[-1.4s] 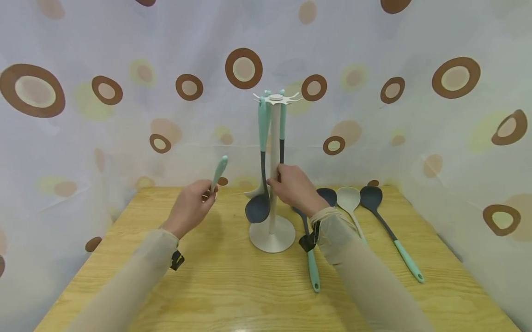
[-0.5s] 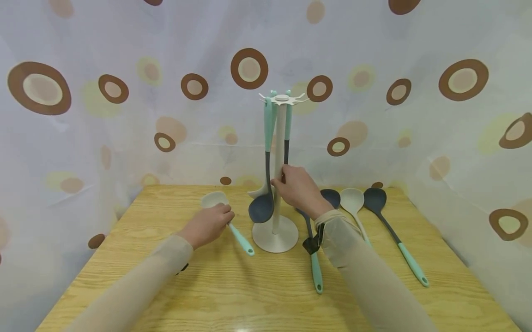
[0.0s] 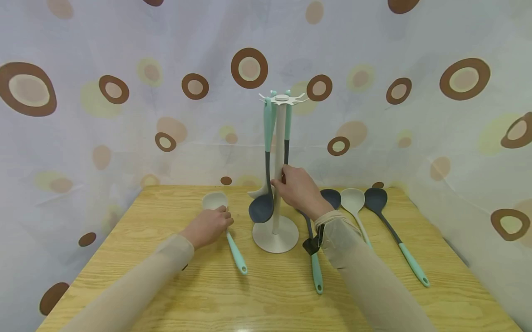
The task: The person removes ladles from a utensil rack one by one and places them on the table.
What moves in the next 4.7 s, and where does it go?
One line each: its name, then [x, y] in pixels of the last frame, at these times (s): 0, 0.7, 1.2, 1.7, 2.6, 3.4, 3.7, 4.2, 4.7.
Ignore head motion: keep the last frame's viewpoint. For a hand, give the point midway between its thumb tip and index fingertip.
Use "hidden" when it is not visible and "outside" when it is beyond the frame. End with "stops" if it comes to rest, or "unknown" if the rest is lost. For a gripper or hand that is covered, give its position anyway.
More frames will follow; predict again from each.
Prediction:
white ladle with mint handle: [229, 236] [223, 239] [216, 244] [198, 240] [163, 233] [156, 233] [157, 232] [160, 228] [160, 228]
left hand: [234, 223] [227, 229] [225, 231] [208, 228] [172, 228] [165, 229] [167, 229] [224, 203] [273, 176]

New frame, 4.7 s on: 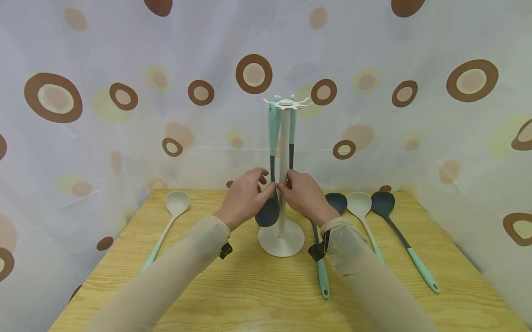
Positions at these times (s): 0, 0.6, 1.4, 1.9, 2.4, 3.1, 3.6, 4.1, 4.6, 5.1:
dark ladle with mint handle: [272, 166] [272, 165] [263, 164] [259, 164] [256, 165] [246, 160] [230, 187] [210, 212] [207, 226] [195, 239]
left hand: [277, 180] [281, 175] [273, 175] [268, 177] [265, 179] [260, 172] [239, 195] [221, 214] [215, 224] [204, 232]

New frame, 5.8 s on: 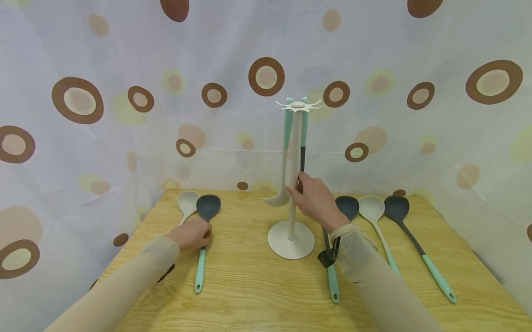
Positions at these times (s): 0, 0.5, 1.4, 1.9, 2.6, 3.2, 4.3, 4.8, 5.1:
dark ladle with mint handle: [204, 243] [201, 243] [199, 242] [196, 241] [203, 211] stops
white ladle with mint handle: [285, 158] [285, 158] [285, 158] [285, 158] [285, 158] [285, 158] [285, 158] [284, 168] [279, 168]
left hand: [216, 236] [213, 236] [213, 234] [212, 233] [251, 215] [258, 210] [286, 187] [294, 177] [289, 176]

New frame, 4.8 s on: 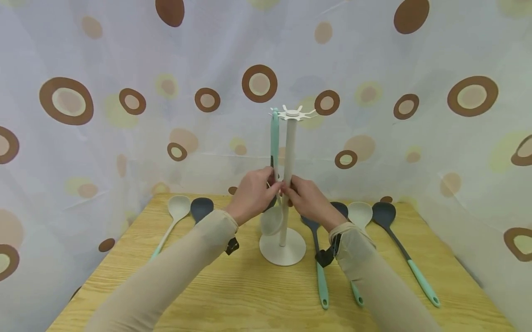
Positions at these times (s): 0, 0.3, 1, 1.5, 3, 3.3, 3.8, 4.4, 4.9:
white ladle with mint handle: [276, 172] [272, 172] [249, 172] [236, 214] [218, 244] [216, 247] [214, 246] [212, 245] [208, 256]
left hand: [286, 182] [281, 181] [260, 181] [243, 214] [231, 237] [229, 238] [227, 237] [227, 240] [234, 226]

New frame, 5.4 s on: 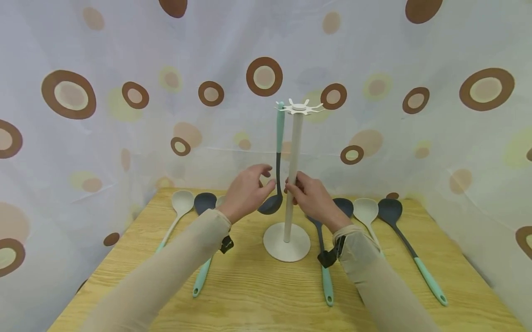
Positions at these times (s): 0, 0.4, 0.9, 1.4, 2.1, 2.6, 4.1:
dark ladle with mint handle: [278, 161] [280, 162] [278, 160] [263, 160] [260, 208] [257, 227] [244, 251]
left hand: [279, 175] [288, 167] [286, 167] [273, 169] [267, 212] [266, 226] [255, 239]

